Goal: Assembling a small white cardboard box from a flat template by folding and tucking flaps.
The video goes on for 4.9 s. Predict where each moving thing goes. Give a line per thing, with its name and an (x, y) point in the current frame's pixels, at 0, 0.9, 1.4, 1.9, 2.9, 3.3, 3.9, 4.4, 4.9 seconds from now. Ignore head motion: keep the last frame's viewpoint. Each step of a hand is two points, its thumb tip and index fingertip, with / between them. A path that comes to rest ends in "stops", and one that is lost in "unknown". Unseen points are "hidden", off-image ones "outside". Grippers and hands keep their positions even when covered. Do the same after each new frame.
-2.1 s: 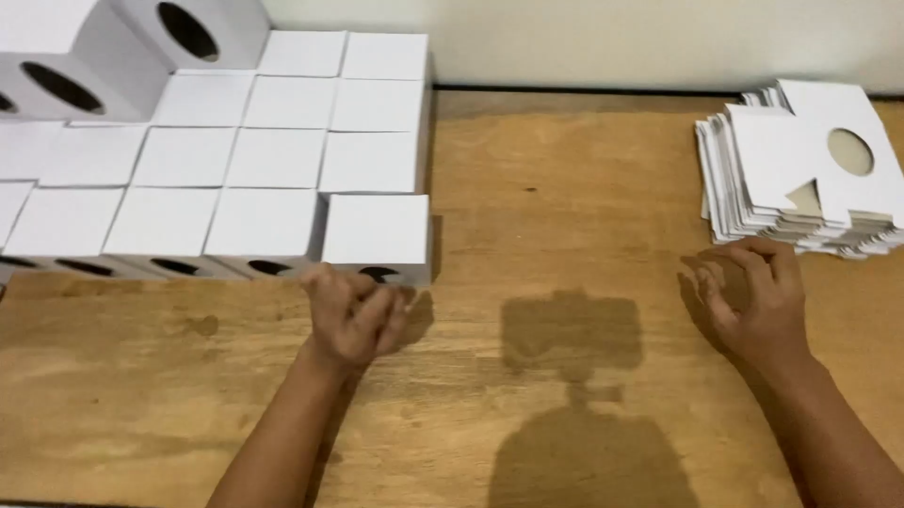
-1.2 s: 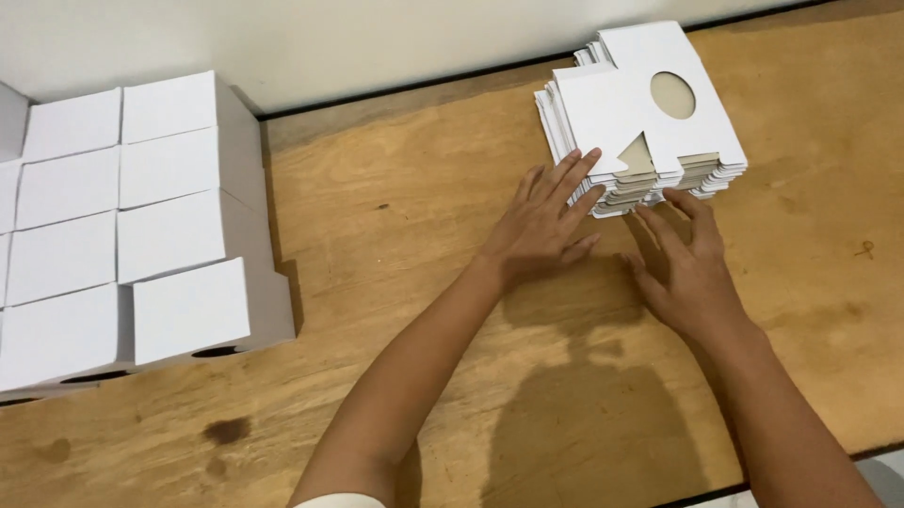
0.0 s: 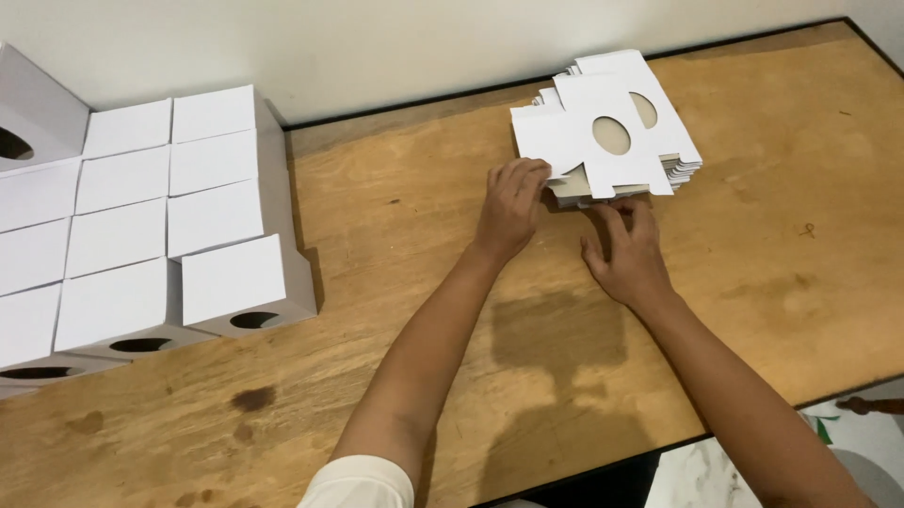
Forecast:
white cardboard box template with oval window: (589, 138) (561, 131) (509, 118) (526, 80) (360, 50) (396, 60) (405, 44) (439, 40) (455, 56)
left hand: (542, 180)/(549, 175) (497, 166)/(499, 166) (430, 159)/(429, 156) (403, 78)/(408, 70) (401, 101)/(404, 104) (425, 144)/(434, 124) (403, 115)/(384, 159) (371, 95)/(408, 5) (388, 100)/(374, 46)
right hand: (586, 237)/(596, 206) (603, 223)/(606, 196) (587, 195)/(620, 155) (547, 148)/(604, 24) (394, 164)/outside (474, 99)/outside (456, 127)/outside (453, 195)/(453, 93) (496, 65)/outside

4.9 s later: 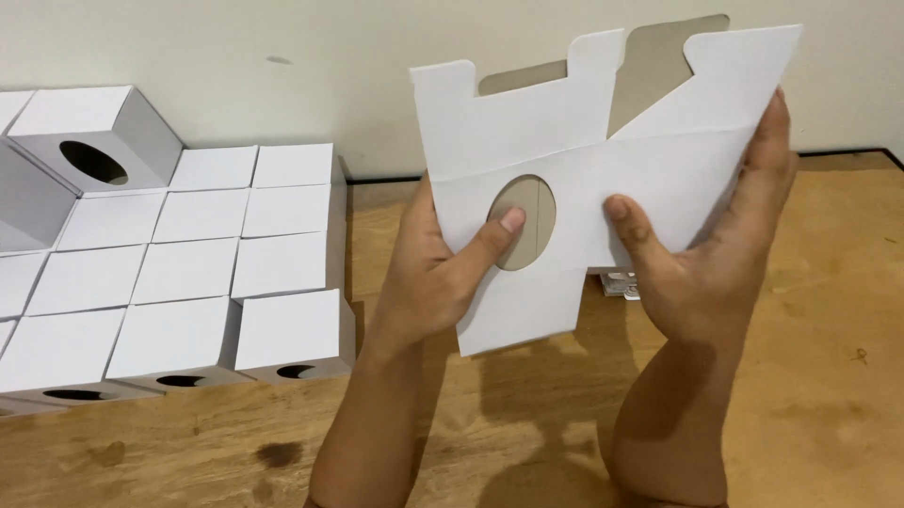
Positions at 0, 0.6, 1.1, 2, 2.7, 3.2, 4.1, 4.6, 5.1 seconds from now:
white cardboard box template with oval window: (593, 190) (617, 204) (619, 201) (547, 220) (578, 236) (529, 244) (508, 305) (503, 316) (510, 299)
left hand: (514, 213)/(500, 160) (562, 250)/(555, 183) (593, 263)/(462, 126) (564, 237)/(381, 130) (550, 267)/(394, 118) (384, 176)/(372, 252) (477, 263)/(475, 233) (452, 283)/(456, 268) (440, 280)/(449, 297)
right hand: (615, 192)/(781, 97) (574, 244)/(762, 99) (614, 247)/(704, 184) (656, 251)/(668, 265) (699, 242)/(712, 252) (699, 202)/(692, 226) (574, 268)/(563, 282) (566, 275)/(557, 269) (581, 267)/(566, 272)

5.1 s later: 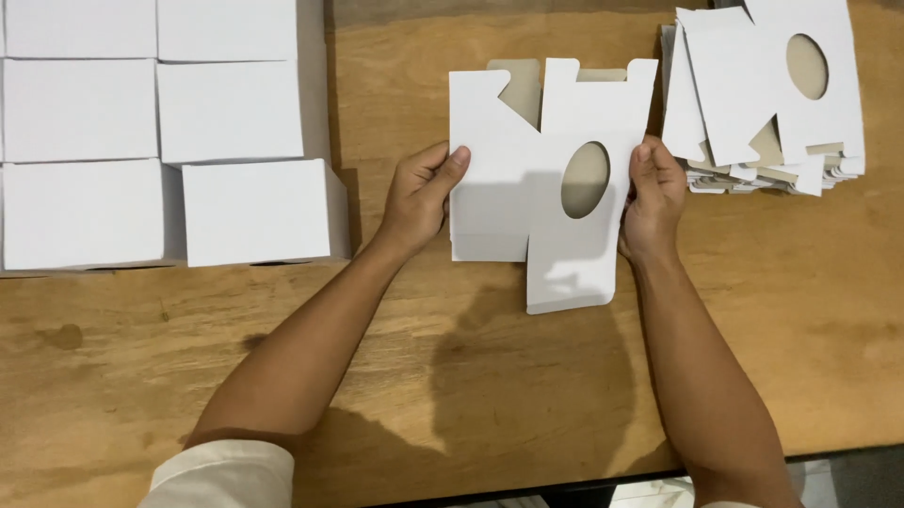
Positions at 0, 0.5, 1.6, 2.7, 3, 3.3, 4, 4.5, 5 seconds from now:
white cardboard box template with oval window: (545, 181) (535, 211) (505, 226) (520, 244) (535, 273) (526, 302) (529, 293) (521, 301) (520, 305)
left hand: (458, 147)/(467, 171) (449, 153)/(484, 158) (465, 177)/(529, 176) (448, 182)/(451, 89) (475, 197)/(507, 123) (494, 208)/(514, 181) (496, 185)/(486, 178) (502, 195)/(495, 187) (501, 239)/(500, 188)
right hand: (648, 146)/(623, 149) (638, 196)/(614, 236) (534, 239)/(578, 213) (556, 272)/(594, 199) (585, 318)/(613, 210) (630, 309)/(639, 186) (625, 294)/(657, 210) (616, 310)/(594, 233) (611, 268)/(571, 235)

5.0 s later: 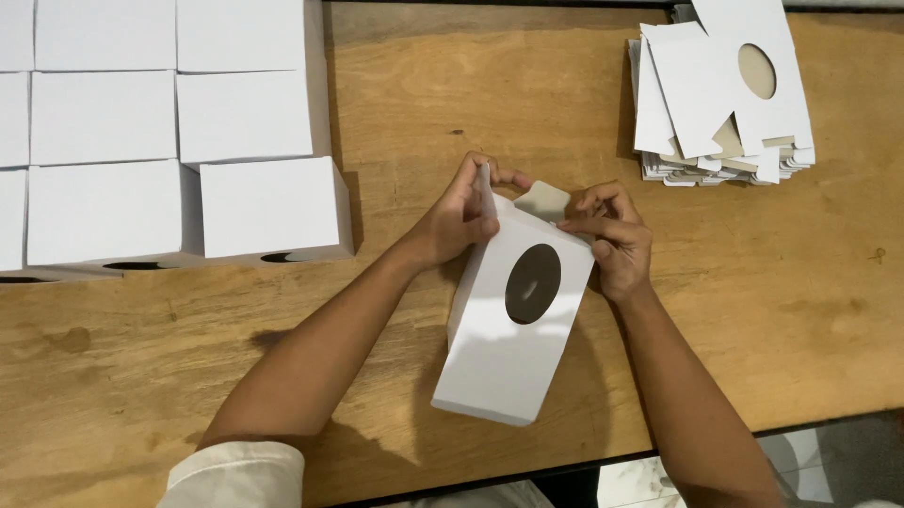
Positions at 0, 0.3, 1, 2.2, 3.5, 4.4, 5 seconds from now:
left hand: (497, 226)/(492, 184) (506, 227)/(488, 175) (513, 216)/(491, 181) (517, 216)/(502, 171) (515, 260)/(512, 156) (514, 235)/(507, 154) (492, 197)/(503, 149)
right hand: (598, 249)/(560, 225) (601, 232)/(565, 230) (589, 236)/(581, 250) (580, 238)/(571, 241) (582, 240)/(566, 229) (555, 281)/(554, 250) (574, 292)/(588, 223)

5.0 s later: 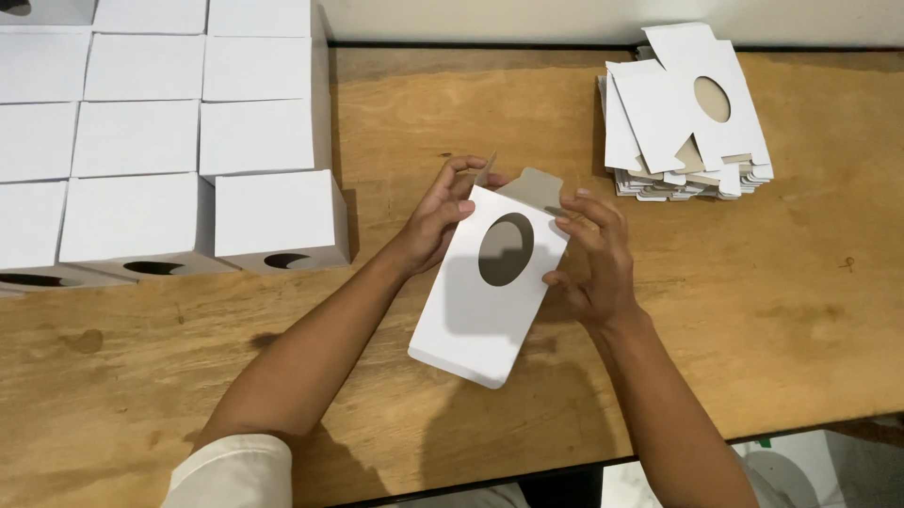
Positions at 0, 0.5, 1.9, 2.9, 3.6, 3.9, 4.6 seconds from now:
white cardboard box template with oval window: (492, 275) (479, 277) (530, 153) (491, 154) (523, 169) (519, 175) (515, 171)
left hand: (471, 203)/(482, 164) (463, 207)/(499, 171) (516, 234)/(500, 202) (505, 211)/(511, 213) (525, 238)/(497, 243) (523, 245)/(490, 251) (521, 238)/(519, 218)
right hand: (544, 282)/(554, 221) (547, 277)/(567, 217) (541, 232)/(542, 247) (561, 225)/(571, 197) (537, 221)/(569, 185) (536, 230)/(545, 198) (547, 215)/(547, 173)

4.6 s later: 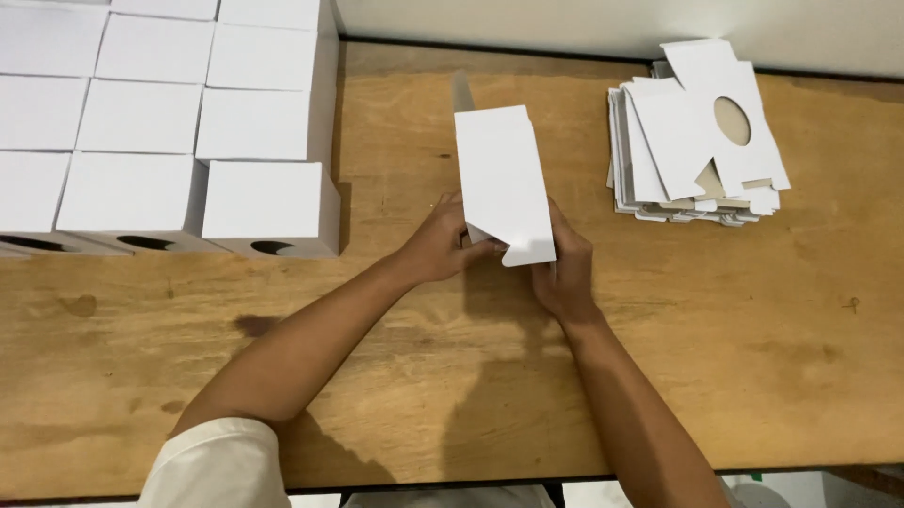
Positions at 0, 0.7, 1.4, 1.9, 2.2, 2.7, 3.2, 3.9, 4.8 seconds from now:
left hand: (505, 248)/(506, 227) (498, 237)/(491, 234) (492, 226)/(490, 222) (513, 238)/(495, 239) (512, 251)/(493, 246) (503, 241)/(487, 241) (505, 248)/(485, 252) (494, 226)/(498, 198) (496, 248)/(505, 250)
right hand: (531, 228)/(535, 186) (536, 239)/(524, 223) (545, 236)/(539, 208) (526, 237)/(536, 228) (540, 238)/(561, 206) (551, 231)/(556, 205) (559, 228)/(567, 213) (550, 234)/(541, 205) (500, 245)/(544, 201)

